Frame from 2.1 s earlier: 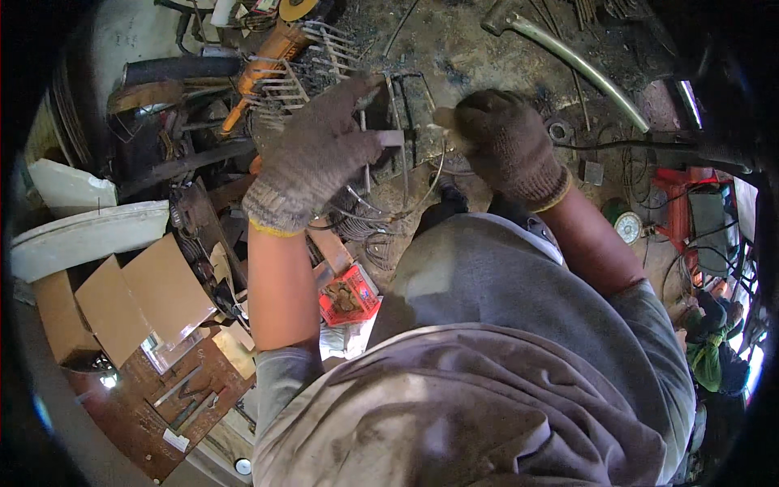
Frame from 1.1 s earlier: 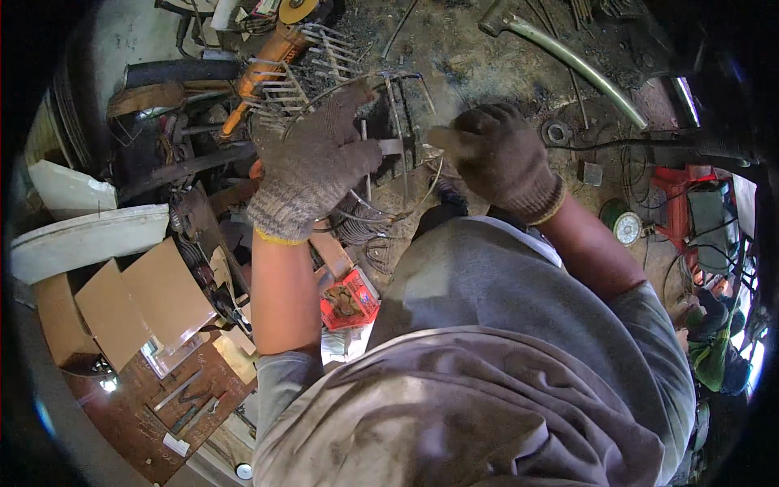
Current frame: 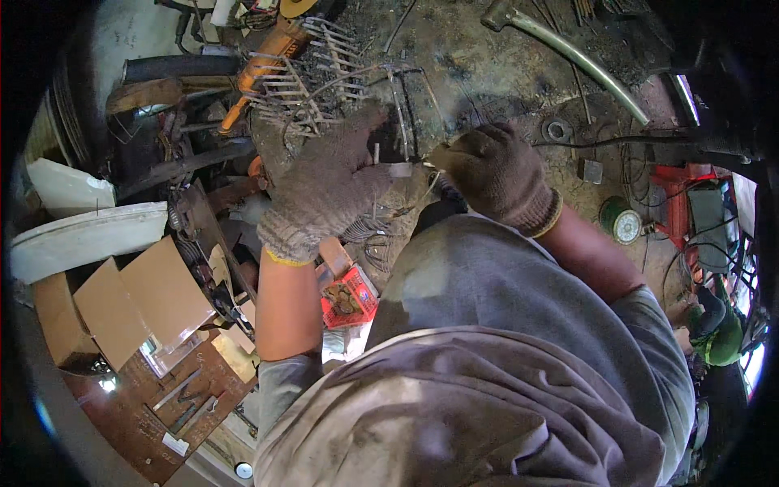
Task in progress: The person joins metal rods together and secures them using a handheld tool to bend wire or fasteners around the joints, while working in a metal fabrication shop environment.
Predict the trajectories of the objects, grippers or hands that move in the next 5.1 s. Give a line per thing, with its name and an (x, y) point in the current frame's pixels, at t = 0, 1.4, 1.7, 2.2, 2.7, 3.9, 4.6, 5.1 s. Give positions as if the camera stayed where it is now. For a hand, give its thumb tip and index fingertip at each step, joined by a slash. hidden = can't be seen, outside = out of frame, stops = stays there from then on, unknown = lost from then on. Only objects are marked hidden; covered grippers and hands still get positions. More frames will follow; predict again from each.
small flat metal gauge: (398, 170) (399, 182) (399, 181) (401, 181) (395, 193) (331, 216) (329, 232) (338, 233)
small white chalk piece: (428, 164) (417, 193) (413, 189) (419, 192) (425, 195) (416, 190) (429, 188) (410, 185)
left hand: (389, 168)/(376, 106) (394, 188)/(381, 123) (395, 188)/(381, 125) (402, 185)/(379, 127) (397, 200)/(376, 140) (319, 225)/(293, 173) (318, 244)/(294, 195) (327, 244)/(299, 197)
right hand: (457, 180)/(436, 153) (447, 209)/(418, 185) (441, 203)/(413, 180) (452, 196)/(436, 179) (453, 209)/(432, 190) (445, 206)/(430, 194) (457, 208)/(442, 190) (440, 202)/(422, 183)

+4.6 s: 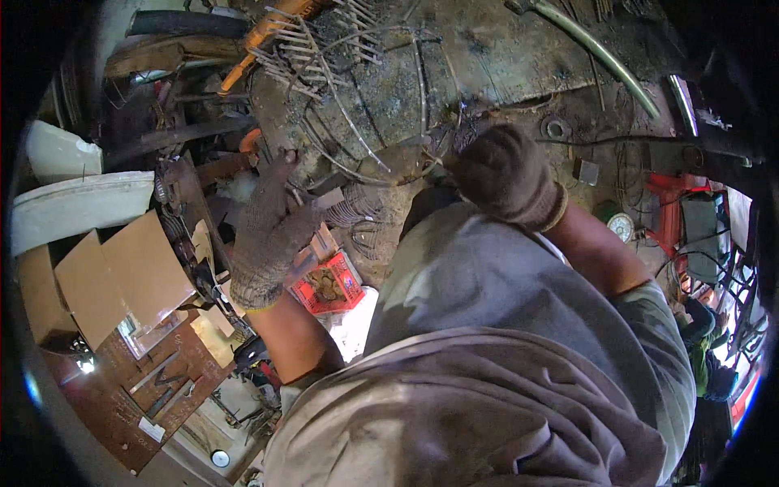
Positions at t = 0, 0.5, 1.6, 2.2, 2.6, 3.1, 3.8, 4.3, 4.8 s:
small flat metal gauge: (329, 200) (338, 202) (406, 217) (260, 90) hidden hidden hidden (277, 90) (277, 90)
small white chalk piece: (438, 161) (420, 155) hidden hidden hidden hidden hidden hidden hidden
left hand: (316, 210)/(294, 158) (326, 212)/(299, 161) (415, 221)/(412, 193) (266, 85)/(263, 86) (295, 79)/(285, 66) (298, 141)/(284, 124) (310, 144)/(296, 132) (298, 153)/(287, 144) (299, 152)/(285, 141)
right hand: (466, 185)/(453, 164) (449, 176)/(433, 155) (444, 219)/(418, 200) (483, 188)/(488, 161) (510, 222)/(519, 200) (517, 208)/(527, 185) (529, 121)/(537, 103) outside outside

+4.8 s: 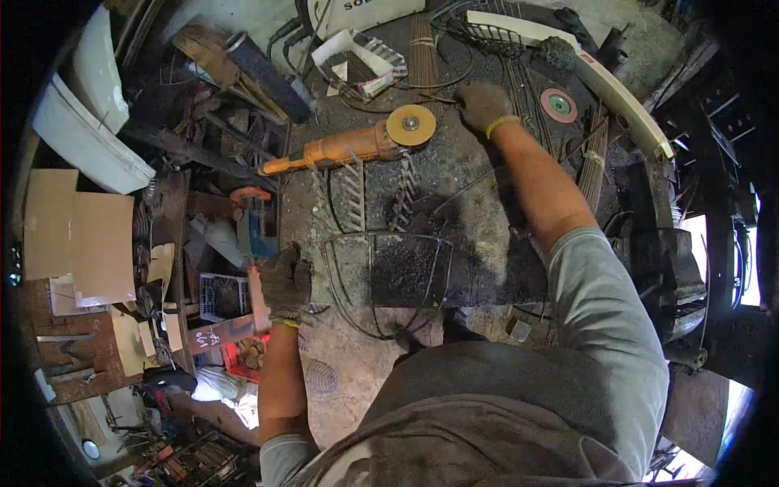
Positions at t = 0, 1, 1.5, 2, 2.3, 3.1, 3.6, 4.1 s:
curved gray metal rod: (441, 100) (251, 307) (319, 288) (344, 280) (343, 281) (366, 278) (359, 278) (346, 276)
left hand: (301, 266)/(293, 249) (289, 240)/(270, 221) (333, 282)/(326, 258) (324, 266)/(319, 249) (305, 268)/(303, 250) (319, 266)/(316, 249) (322, 263)/(319, 249) (317, 267)/(313, 244)
right hand: (463, 104)/(463, 96) (441, 144)/(449, 126) (350, 271)/(351, 245) (444, 251)/(448, 229) (475, 253)/(477, 230) (463, 257)/(467, 237) (458, 246)/(463, 234) (463, 248)/(469, 237)

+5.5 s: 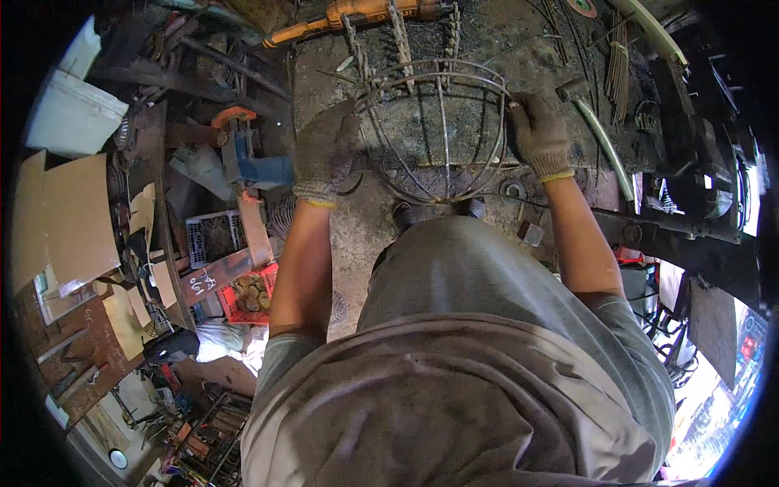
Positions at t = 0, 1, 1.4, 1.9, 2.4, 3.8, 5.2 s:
curved gray metal rod: (435, 74) (432, 70) (426, 72) (475, 9) (550, 32) (540, 25) (540, 25)
curved rusty metal rod: hidden hidden hidden hidden hidden outside (432, 78)
left hand: (353, 119)/(347, 104) (349, 122)/(339, 106) (342, 125)/(334, 107) (353, 96)/(342, 76) (347, 118)/(335, 101) (343, 113)/(335, 98) (350, 128)/(343, 108)
right hand: (513, 103)/(515, 96) (539, 93)/(527, 77) (518, 112)/(516, 98) (549, 97)/(547, 93) (571, 92)/(571, 101) outside (521, 117)/(520, 102)

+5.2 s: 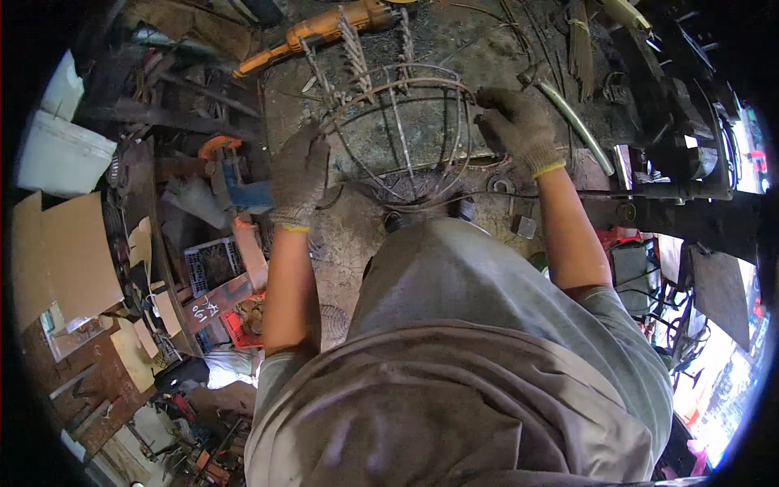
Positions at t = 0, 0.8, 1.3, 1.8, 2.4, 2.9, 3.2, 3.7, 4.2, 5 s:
curved rusty metal rod: (397, 84) (398, 85) (399, 78) (400, 77) (400, 79) (399, 80) (400, 78) (399, 79) (401, 79) (429, 73)
left hand: (324, 142)/(316, 123) (329, 134)/(321, 124) (327, 135)/(316, 121) (324, 133)/(316, 120) (325, 131)/(317, 118) (315, 125)/(310, 117) (323, 133)/(317, 119) (321, 133)/(316, 121) (322, 132)/(316, 118) (362, 91)/(365, 75)

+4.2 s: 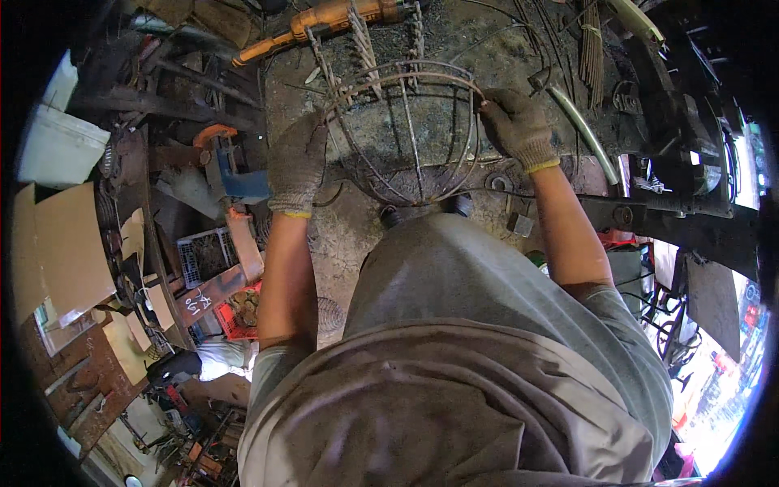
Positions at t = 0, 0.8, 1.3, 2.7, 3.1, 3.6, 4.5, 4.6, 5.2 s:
curved rusty metal rod: (405, 75) (436, 71) (433, 67) (426, 83) (416, 95) (422, 91) stops
left hand: (322, 128)/(316, 113) (367, 88)/(371, 70) (358, 86)/(354, 67) (364, 97)/(374, 78) (365, 107)/(368, 88) stops

